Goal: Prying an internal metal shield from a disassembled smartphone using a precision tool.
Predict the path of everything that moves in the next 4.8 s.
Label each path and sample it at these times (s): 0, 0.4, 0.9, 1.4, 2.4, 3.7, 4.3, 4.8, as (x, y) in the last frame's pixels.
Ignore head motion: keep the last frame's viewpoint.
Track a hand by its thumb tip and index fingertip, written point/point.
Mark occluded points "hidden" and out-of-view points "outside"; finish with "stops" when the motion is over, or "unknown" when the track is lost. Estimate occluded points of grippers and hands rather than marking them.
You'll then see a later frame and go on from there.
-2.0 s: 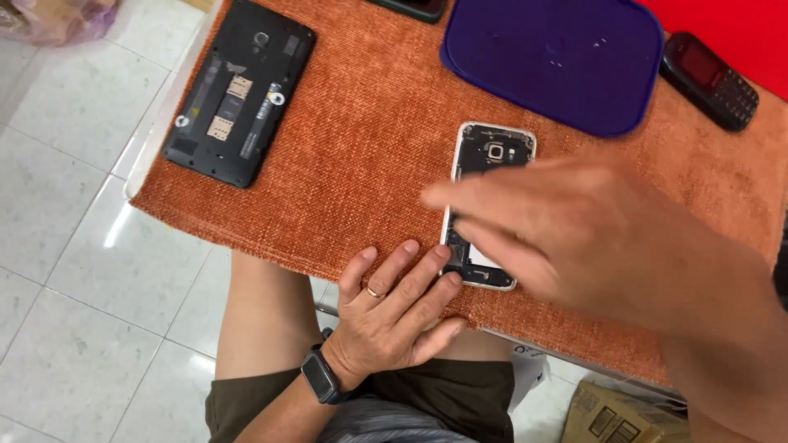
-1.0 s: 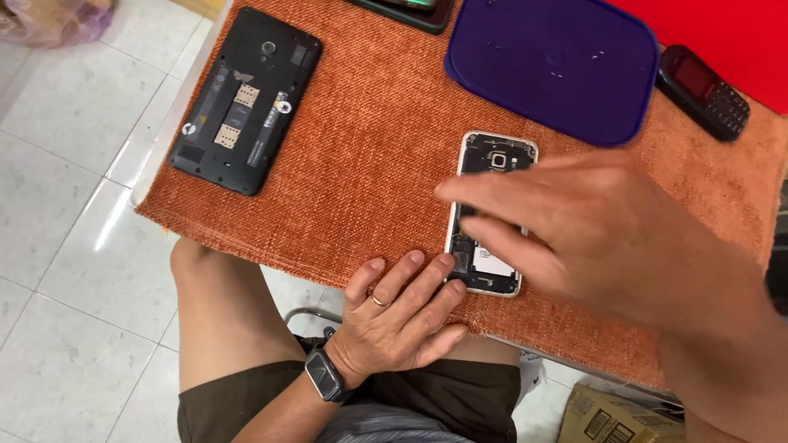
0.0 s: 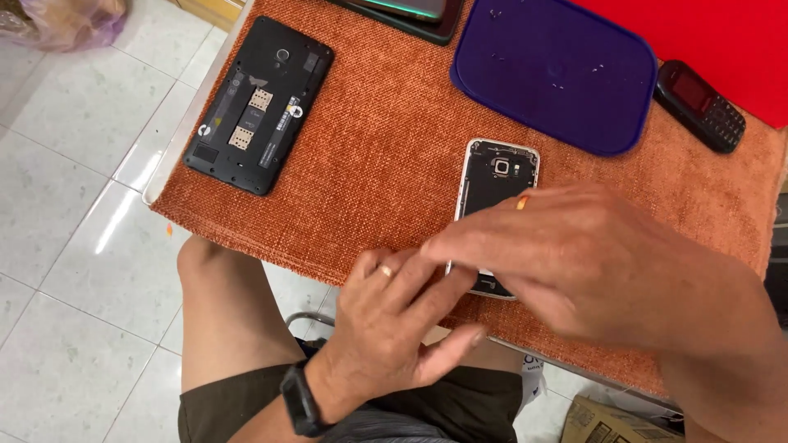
left hand: (485, 325)/(464, 272) (461, 331)/(452, 288) (459, 332)/(451, 287) (462, 346)/(461, 294) (459, 334)/(456, 291) stops
right hand: (484, 250)/(430, 246) (477, 239)/(431, 211) (461, 225)/(440, 201) (472, 233)/(435, 213) (467, 223)/(440, 200) (485, 234)/(442, 214) (478, 236)/(437, 214) (474, 211)/(442, 197)

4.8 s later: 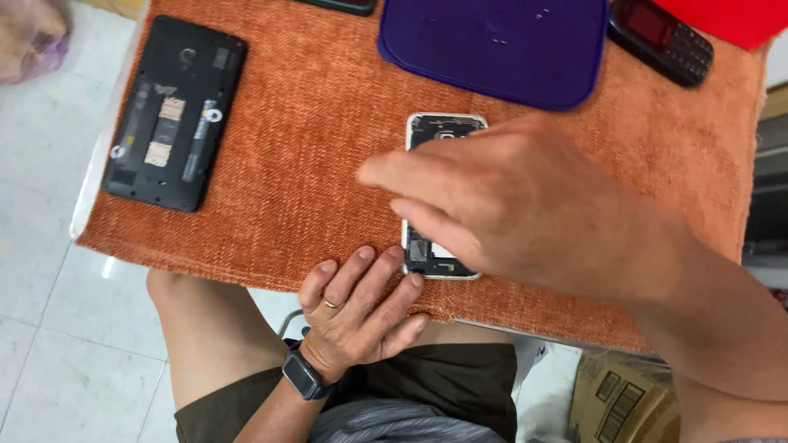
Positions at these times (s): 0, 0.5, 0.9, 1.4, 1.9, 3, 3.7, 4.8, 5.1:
left hand: (424, 321)/(416, 278) (424, 320)/(415, 280) (424, 321)/(419, 280) (424, 320)/(418, 279) (425, 320)/(419, 280) (422, 323)/(414, 282) (423, 322)/(417, 283) (415, 321)/(395, 297) (419, 319)/(400, 296)
right hand: (407, 198)/(366, 189) (425, 207)/(360, 219) (409, 208)/(373, 194) (405, 213)/(358, 195) (400, 209)/(369, 188) (418, 250)/(336, 203) (391, 191)/(351, 186) (391, 247)/(373, 226) (403, 248)/(387, 250)

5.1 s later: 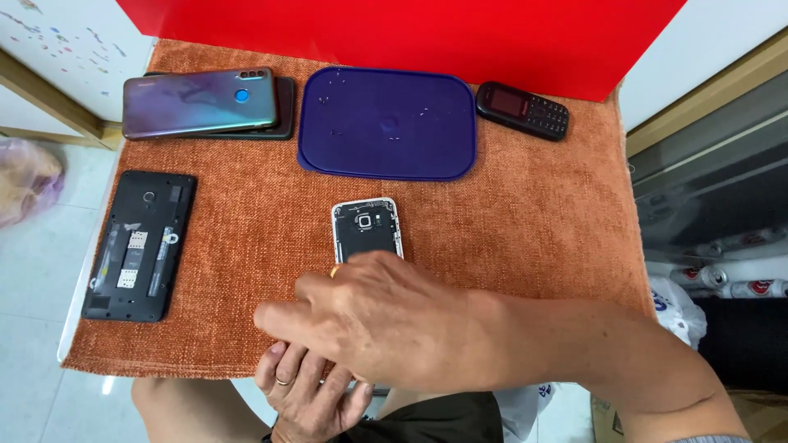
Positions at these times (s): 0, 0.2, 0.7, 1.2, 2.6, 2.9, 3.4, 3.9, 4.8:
left hand: (367, 380)/(351, 362) (369, 380)/(357, 351) (371, 379)/(359, 342) stops
right hand: (319, 323)/(299, 329) (311, 293)/(301, 300) (316, 298)/(268, 289) (315, 288)/(284, 276) (314, 289)/(286, 286) (312, 294)/(281, 288) (326, 307)/(277, 303) (311, 301)/(278, 288) (327, 302)/(273, 304)

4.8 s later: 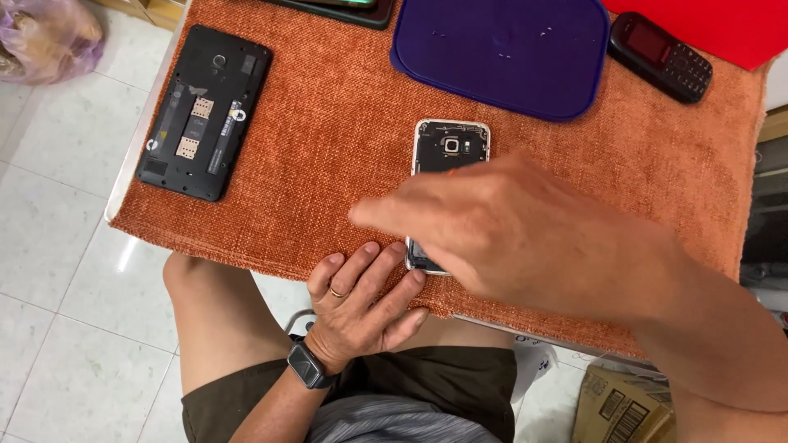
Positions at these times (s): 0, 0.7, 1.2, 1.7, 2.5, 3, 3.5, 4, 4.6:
gold precision screwdriver: hidden hidden hidden hidden hidden hidden (636, 23) (614, 39) (603, 66)
right hand: (420, 220)/(365, 207) (398, 205)/(360, 180) (403, 198)/(368, 179) (431, 229)/(362, 211) (427, 226)/(379, 216) (410, 219)/(369, 212) (625, 12)/outside (613, 27)/outside (617, 50)/(652, 13)

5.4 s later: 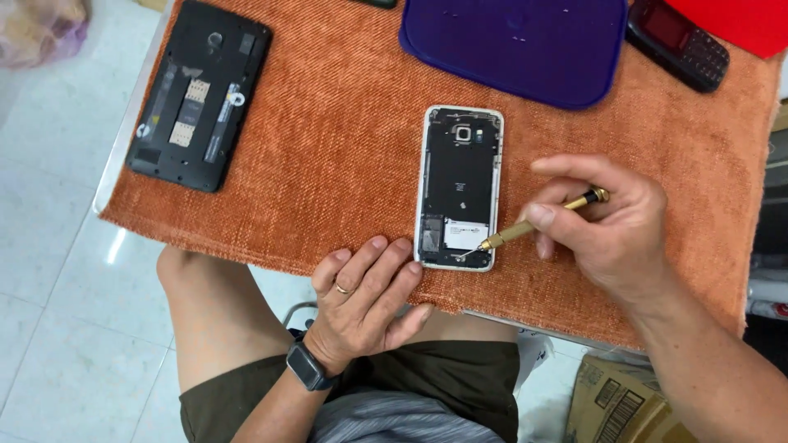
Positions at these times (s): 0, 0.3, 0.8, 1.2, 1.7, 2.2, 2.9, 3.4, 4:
gold precision screwdriver: (532, 224) (564, 217) (564, 223) (556, 229) (558, 222) stops
right hand: (531, 210)/(535, 169) (565, 202)/(568, 159) (562, 206)/(568, 164) (552, 218)/(556, 173) (557, 211)/(560, 156) (554, 217)/(553, 153) stops

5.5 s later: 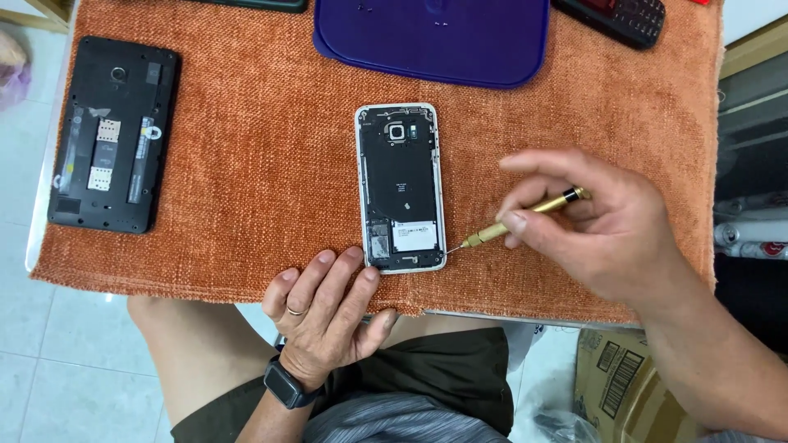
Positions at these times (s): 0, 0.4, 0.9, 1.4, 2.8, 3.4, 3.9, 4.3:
gold precision screwdriver: (515, 223) (513, 223) (509, 225) (506, 233) (508, 231) (506, 233) (470, 249) (442, 262)
right hand: (512, 219)/(501, 167) (507, 225)/(493, 169) (498, 227)/(490, 164) (499, 241)/(487, 182) (496, 228)/(495, 168) (487, 236)/(484, 181) (439, 268)/(405, 243) (463, 278)/(430, 245)

